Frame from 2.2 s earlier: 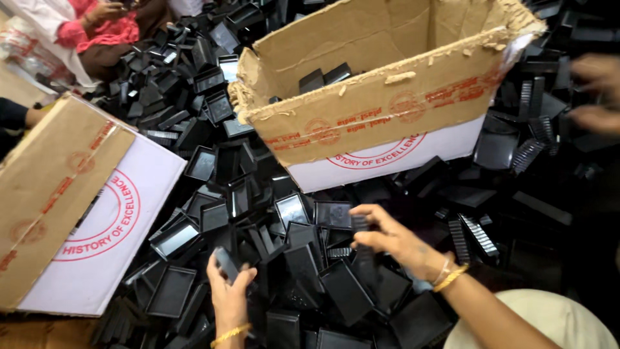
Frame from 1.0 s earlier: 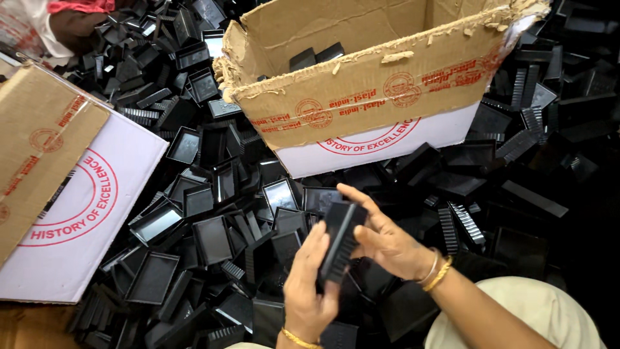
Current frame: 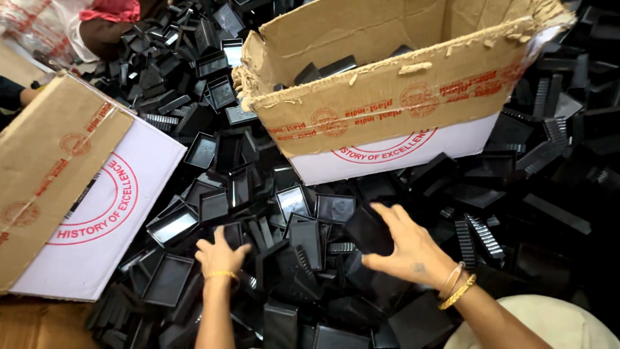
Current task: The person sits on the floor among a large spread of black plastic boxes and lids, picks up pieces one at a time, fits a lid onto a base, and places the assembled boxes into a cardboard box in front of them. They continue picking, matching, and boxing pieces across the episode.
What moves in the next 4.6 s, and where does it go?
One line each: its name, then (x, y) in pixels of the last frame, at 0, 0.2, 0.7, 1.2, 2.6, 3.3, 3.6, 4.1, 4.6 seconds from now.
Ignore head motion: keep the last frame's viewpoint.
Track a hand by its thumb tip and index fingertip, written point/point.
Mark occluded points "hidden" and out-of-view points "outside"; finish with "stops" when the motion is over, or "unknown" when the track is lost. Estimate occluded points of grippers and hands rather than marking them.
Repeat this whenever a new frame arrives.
black plastic box base: (231, 238) (236, 234) (321, 243) (348, 233) (337, 256) (333, 245) (283, 9) hidden hidden
black ribbed plastic lid: (369, 231) (369, 234) (347, 236) (360, 238) (360, 255) (333, 238) (292, 7) (334, 50) (334, 50)
black plastic box base: hidden hidden hidden hidden hidden hidden hidden (275, 230) (325, 249)
left hand: (249, 244)/(214, 224) (251, 250)/(221, 221) (325, 260)/(299, 238) (356, 266)/(338, 227) (334, 279)/(322, 252) (327, 254)/(318, 233) (285, 80)/(246, 43) (281, 244)/(267, 245) (340, 268)/(318, 234)
right hand: (370, 264)/(373, 203) (372, 261)/(362, 197) (363, 262)/(353, 199) (373, 232)/(360, 193) (375, 282)/(361, 241) (357, 243)/(349, 225) (354, 270)/(316, 250) (353, 318)/(329, 284) (348, 238)/(334, 204)

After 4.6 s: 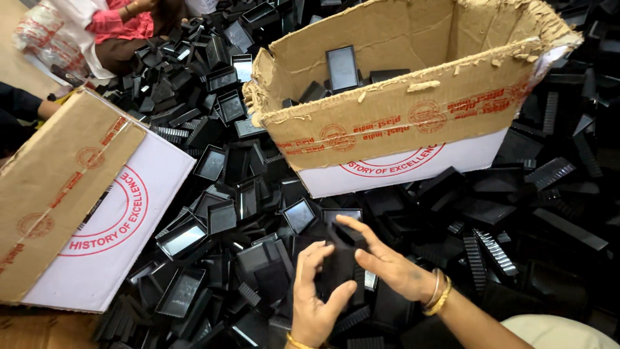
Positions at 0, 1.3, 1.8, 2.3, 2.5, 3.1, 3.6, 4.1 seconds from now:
black plastic box base: (334, 267) (352, 249) (339, 59) hidden hidden hidden hidden hidden
black ribbed plastic lid: (349, 244) (352, 239) (349, 56) (313, 92) stops
black plastic box base: hidden hidden hidden (264, 227) (269, 223) (334, 249) (336, 259) (336, 264)
black ribbed plastic lid: hidden hidden hidden (390, 246) (374, 236) (357, 240) (359, 248) (360, 253)
left hand: (349, 287)/(327, 252) (340, 262)/(331, 239) (259, 150)/(256, 151) (272, 239)/(254, 233) (275, 240)/(257, 231) (336, 283)/(323, 246) (336, 295)/(325, 255) (332, 302)/(326, 260)
right hand: (357, 256)/(342, 221) (371, 236)/(367, 217) (395, 255)/(399, 230) (408, 258)/(395, 241) (390, 261)/(369, 217) (372, 273)/(356, 209) (369, 280)/(356, 210) (370, 288)/(356, 217)

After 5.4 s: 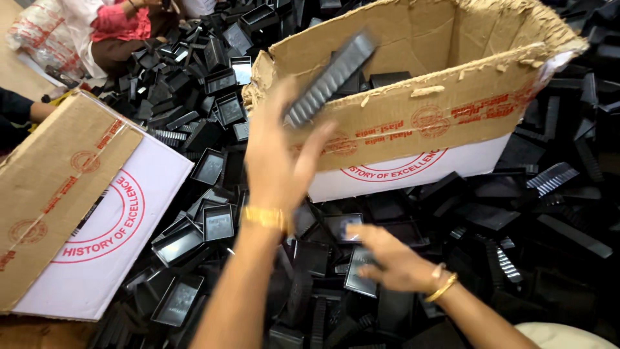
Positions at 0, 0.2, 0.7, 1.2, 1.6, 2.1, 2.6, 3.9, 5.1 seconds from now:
black plastic box base: (332, 82) (381, 43) hidden hidden hidden hidden hidden hidden hidden
black ribbed plastic lid: (327, 78) (385, 39) (406, 70) stops
black plastic box base: hidden hidden (286, 242) (289, 277) (336, 275) (337, 268) (348, 265) (348, 248) (353, 261)
black ribbed plastic lid: hidden hidden (362, 286) (354, 268) (363, 276) (356, 253) (362, 253) (365, 241) (373, 247)
left hand: (327, 133)/(291, 100) (283, 131)/(278, 119) (295, 253)/(279, 255) (294, 268)/(287, 258) (355, 277)/(332, 260) (356, 285)/(335, 259) (368, 297)/(348, 259) (346, 277)/(330, 242) (356, 301)/(344, 258)
right hand: (367, 271)/(353, 236) (380, 294)/(358, 272) (380, 287)/(356, 263) (370, 264)/(356, 248) (360, 258)/(357, 254) (359, 276)/(357, 238) (364, 281)/(354, 219) (371, 261)/(361, 208) (377, 285)/(360, 213)

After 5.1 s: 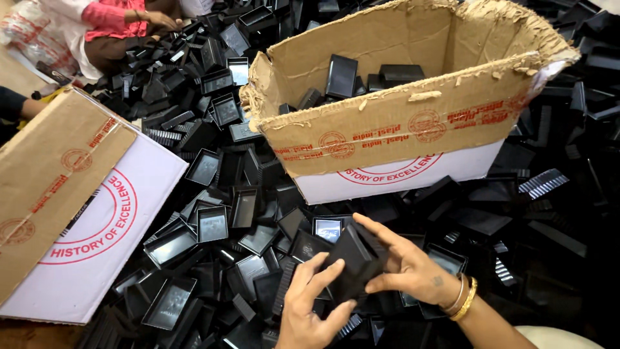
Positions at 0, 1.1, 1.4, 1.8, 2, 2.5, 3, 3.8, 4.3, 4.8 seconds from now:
black plastic box base: (347, 266) (350, 263) (353, 261) (352, 253) (338, 249) (339, 282) (347, 269) (356, 249) (342, 262) (348, 279)
black ribbed plastic lid: (366, 252) (366, 258) (364, 254) (357, 238) (351, 240) (364, 276) (361, 273) (360, 234) (352, 256) (368, 276)
left hand: (349, 306)/(338, 263) (359, 297)/(340, 257) (354, 278)/(340, 243) (338, 267)/(318, 244) (337, 259)/(315, 245) (344, 285)/(336, 251) (360, 266)/(343, 241) (342, 266)/(323, 241) (354, 280)/(339, 245) (335, 285)/(332, 261)
right hand: (370, 291)/(354, 217) (364, 278)/(353, 222) (369, 253)/(354, 225) (368, 252)/(368, 231) (355, 264)/(359, 226) (356, 308)/(339, 239) (355, 278)/(350, 230) (375, 243)/(374, 217) (353, 291)/(342, 236) (364, 295)/(346, 247)

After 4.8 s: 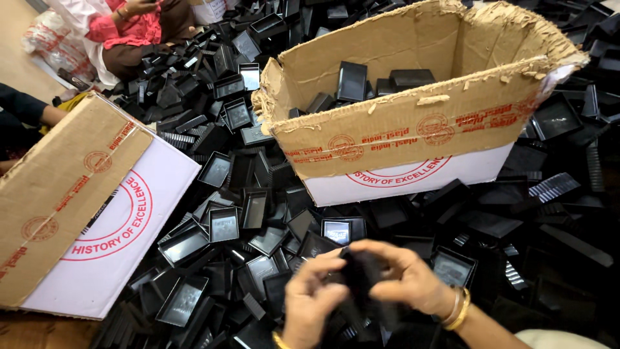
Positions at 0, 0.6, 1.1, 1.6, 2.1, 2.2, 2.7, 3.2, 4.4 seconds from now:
black plastic box base: (353, 281) (369, 264) (364, 257) (364, 257) (364, 257) (364, 257) (364, 257) hidden hidden
black ribbed plastic lid: (373, 279) (436, 202) (422, 213) (384, 248) (383, 249) (379, 253) (329, 110) (316, 95) (316, 95)
black plastic box base: hidden hidden (272, 242) (279, 227) (367, 256) (367, 256) (339, 117) hidden hidden
black ribbed plastic lid: hidden hidden hidden hidden hidden hidden hidden (365, 258) (388, 243)
left hand: (340, 288)/(337, 264) (320, 278)/(325, 275) (274, 261)/(264, 235) (288, 247)/(272, 233) (380, 300)/(363, 253) (379, 295)/(357, 251) (323, 158)/(315, 137) (328, 249)/(305, 243) (266, 240)/(260, 238)
right hand: (369, 297)/(352, 250) (413, 211)/(430, 177) (411, 218)/(424, 182) (387, 242)/(382, 213) (390, 256)/(378, 222) (388, 247)/(379, 217) (378, 255)/(379, 224) (393, 265)/(390, 257) (385, 238)/(370, 214)

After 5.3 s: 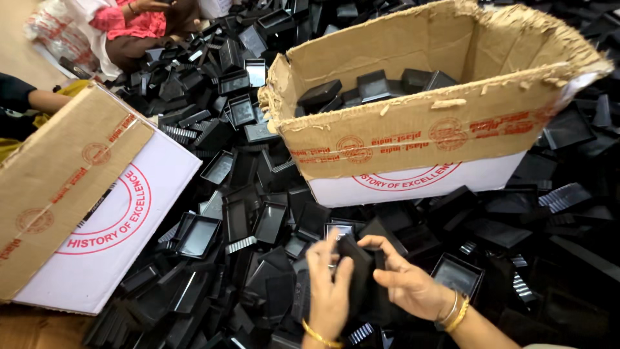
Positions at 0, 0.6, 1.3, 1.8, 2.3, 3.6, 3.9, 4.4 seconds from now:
black ribbed plastic lid: (373, 279) (375, 257) (347, 45) (405, 76) stops
black plastic box base: (353, 271) (361, 264) (341, 51) hidden hidden hidden hidden hidden
black ribbed plastic lid: hidden hidden hidden (361, 300) (366, 272) (356, 258) (341, 167) (370, 85)
black plastic box base: hidden hidden hidden hidden (276, 291) (361, 267) (351, 180) hidden
left hand: (355, 265)/(337, 231) (375, 291)/(358, 250) (309, 123)/(282, 95) (291, 268)/(277, 253) (283, 297)/(270, 288) (351, 284)/(336, 261) (331, 199)/(318, 170) (286, 284)/(273, 273)
right hand: (377, 274)/(362, 242) (375, 284)/(369, 230) (378, 302)/(359, 261) (383, 311)/(350, 274) (364, 291)/(350, 238) (376, 264)/(366, 236) (369, 267)/(370, 238) (375, 325)/(368, 308)

